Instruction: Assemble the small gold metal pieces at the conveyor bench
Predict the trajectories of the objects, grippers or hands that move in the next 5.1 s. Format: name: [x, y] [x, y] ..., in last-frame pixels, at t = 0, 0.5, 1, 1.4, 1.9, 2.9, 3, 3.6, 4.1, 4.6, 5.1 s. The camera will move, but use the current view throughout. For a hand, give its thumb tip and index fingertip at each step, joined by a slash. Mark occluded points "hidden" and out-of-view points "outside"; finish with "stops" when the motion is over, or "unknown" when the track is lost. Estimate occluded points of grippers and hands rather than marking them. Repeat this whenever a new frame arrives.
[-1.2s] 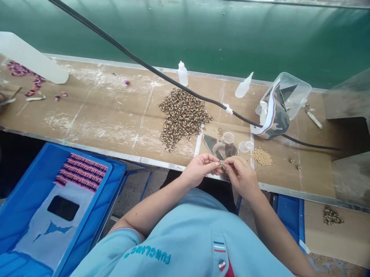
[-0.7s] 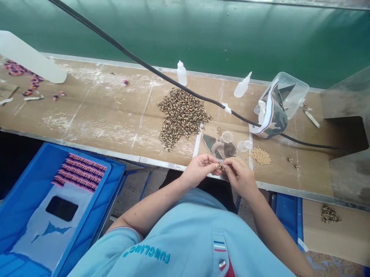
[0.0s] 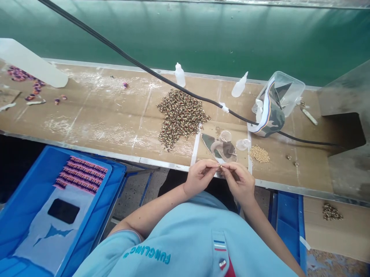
small gold metal piece: [220, 166] [220, 163] [219, 161] [220, 165] [220, 166] [222, 164] [221, 162] hidden hidden [286, 157] [286, 157]
small gold metal piece: hidden hidden hidden hidden hidden hidden hidden hidden hidden [205, 146] [214, 147]
left hand: [215, 170]/[218, 169] [222, 166]/[216, 164] [222, 164]/[215, 162] [222, 165]/[215, 162] [222, 166]/[216, 163] [222, 166]/[215, 162] [223, 166]/[214, 162] [207, 157]/[206, 157] [186, 139]/[188, 140] [207, 146]/[203, 145] [216, 147]/[211, 148]
right hand: [225, 169]/[222, 168] [225, 170]/[219, 163] [223, 169]/[218, 163] [223, 165]/[222, 166] [223, 164]/[222, 167] [221, 167]/[219, 164] [219, 167]/[217, 165] [282, 154]/[280, 157] [261, 154]/[261, 152] [226, 142]/[222, 140] [229, 141]/[226, 141]

